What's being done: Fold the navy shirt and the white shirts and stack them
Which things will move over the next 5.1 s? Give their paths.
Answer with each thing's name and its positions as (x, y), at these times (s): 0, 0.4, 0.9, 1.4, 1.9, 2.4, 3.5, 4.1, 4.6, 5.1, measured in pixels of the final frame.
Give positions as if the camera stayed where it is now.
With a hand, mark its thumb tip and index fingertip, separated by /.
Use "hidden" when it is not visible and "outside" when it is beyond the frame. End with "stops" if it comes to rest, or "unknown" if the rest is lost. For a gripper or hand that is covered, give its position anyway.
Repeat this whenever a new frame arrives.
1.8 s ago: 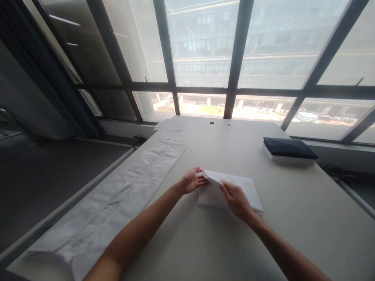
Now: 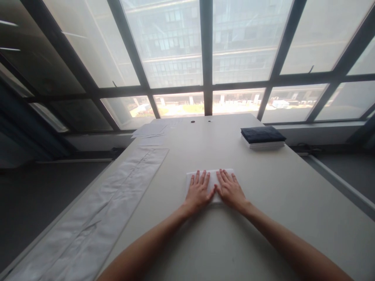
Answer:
folded white shirt: (211, 186) (211, 187) (214, 188) (217, 190) (231, 186) (262, 141) (262, 133) stops
left hand: (213, 188)/(209, 173) (192, 178)/(188, 172) (193, 197)/(191, 201) (196, 199)/(197, 193) (215, 194)/(216, 191) (249, 147)/(247, 144) (263, 131)/(260, 125) (246, 141)/(245, 132) (220, 177)/(220, 166) (216, 181)/(217, 172)
right hand: (216, 185)/(218, 172) (230, 177)/(230, 168) (237, 188)/(238, 189) (240, 187)/(238, 187) (257, 184)/(254, 184) (285, 140)/(285, 140) (260, 127)/(258, 124) (256, 145)/(257, 137) (227, 165)/(227, 158) (219, 178)/(217, 169)

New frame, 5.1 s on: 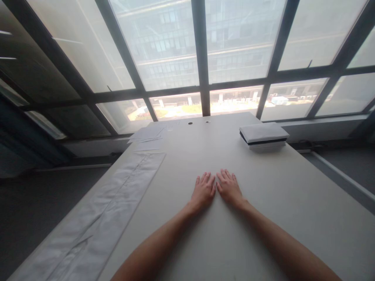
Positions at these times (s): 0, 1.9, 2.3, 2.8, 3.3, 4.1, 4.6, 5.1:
white long-sleeved button shirt: (104, 212) (165, 192) (211, 187) (214, 188) (212, 192) (198, 197) (198, 194) (205, 196)
left hand: (215, 186)/(217, 177) (168, 213)/(178, 201) (223, 180)/(225, 170) (221, 175)/(219, 166) (207, 177)/(206, 169) (198, 185)/(196, 174) stops
right hand: (218, 183)/(217, 173) (219, 180)/(218, 171) (228, 174)/(225, 167) (223, 183)/(221, 172) (224, 182)/(218, 172) (201, 183)/(203, 181) (218, 171)/(213, 166) (248, 172)/(243, 167)

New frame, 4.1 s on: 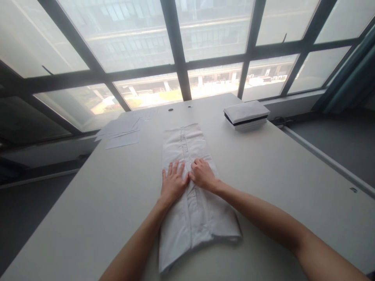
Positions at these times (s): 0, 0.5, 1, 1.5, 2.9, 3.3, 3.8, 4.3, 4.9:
white long-sleeved button shirt: (190, 186) (190, 185) (198, 185) (197, 185) (199, 184) (191, 184) (189, 184) (189, 184) (192, 179)
left hand: (189, 173)/(184, 163) (188, 173)/(184, 163) (188, 173)/(185, 162) (188, 174)/(185, 163) (181, 172)/(184, 166) (132, 188)/(132, 180) (165, 169)/(162, 161) (163, 178)/(161, 168) (196, 178)/(196, 165)
right hand: (191, 172)/(193, 169) (207, 157)/(202, 153) (236, 153)/(231, 149) (200, 142)/(199, 137) (199, 168)/(195, 160) (199, 169)/(194, 160) (199, 169)/(195, 160) (200, 179)/(193, 168) (213, 129)/(207, 132)

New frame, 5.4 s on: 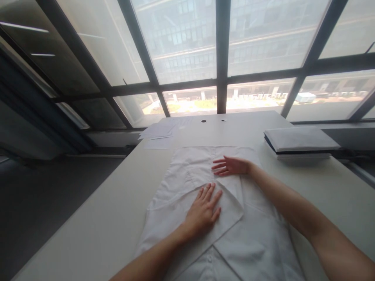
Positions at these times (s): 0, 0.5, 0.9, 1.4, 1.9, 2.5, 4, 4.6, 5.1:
white long-sleeved button shirt: (212, 207) (212, 213) (211, 212) (215, 207) (214, 217) (212, 235) (213, 227) (216, 209) (215, 205)
left hand: (219, 208)/(222, 192) (220, 210)/(223, 193) (201, 165)/(208, 167) (193, 145)/(195, 142) (240, 212)/(243, 197) (84, 191)/(88, 192) (176, 221)/(180, 205) (192, 205)/(194, 192) (211, 222)/(214, 203)
right hand: (224, 154)/(217, 159) (210, 168)/(205, 173) (214, 180)/(211, 183) (218, 176)/(214, 177) (241, 166)/(238, 166) (218, 202)/(215, 203) (304, 227)/(294, 209) (244, 198)/(239, 185) (290, 203)/(276, 192)

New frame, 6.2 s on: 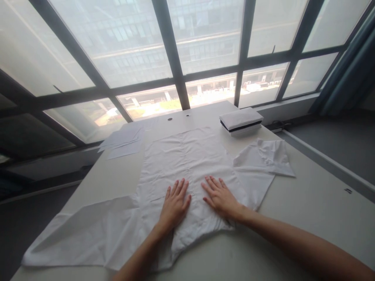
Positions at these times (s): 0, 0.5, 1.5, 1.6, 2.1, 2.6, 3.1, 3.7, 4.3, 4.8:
right hand: (205, 198)/(203, 183) (263, 162)/(262, 155) (266, 144)/(262, 143) (263, 145)/(260, 144) (207, 190)/(200, 179) (195, 166)/(186, 173) (209, 145)/(200, 148) (206, 187)/(206, 189) (228, 233)/(218, 227) (210, 217)/(201, 204)

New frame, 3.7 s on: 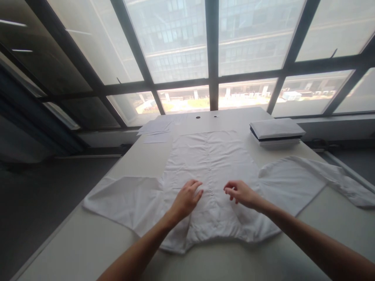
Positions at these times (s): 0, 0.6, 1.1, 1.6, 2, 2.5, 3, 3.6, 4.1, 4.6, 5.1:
left hand: (202, 191)/(203, 186) (198, 237)/(201, 211) (215, 208)/(219, 201) (220, 211)/(221, 194) (216, 209)/(222, 194) (218, 209)/(221, 193) (217, 211)/(220, 193) (217, 212)/(220, 193) (217, 211)/(220, 192) (218, 212)/(221, 193) (221, 215)/(222, 194)
right hand: (226, 189)/(226, 192) (245, 243)/(235, 233) (228, 220)/(220, 205) (223, 227)/(216, 204) (229, 219)/(222, 202) (224, 193)/(216, 195) (223, 136)/(219, 140) (214, 137)/(211, 140) (220, 138)/(215, 143) (216, 146)/(213, 144) (216, 188)/(208, 184)

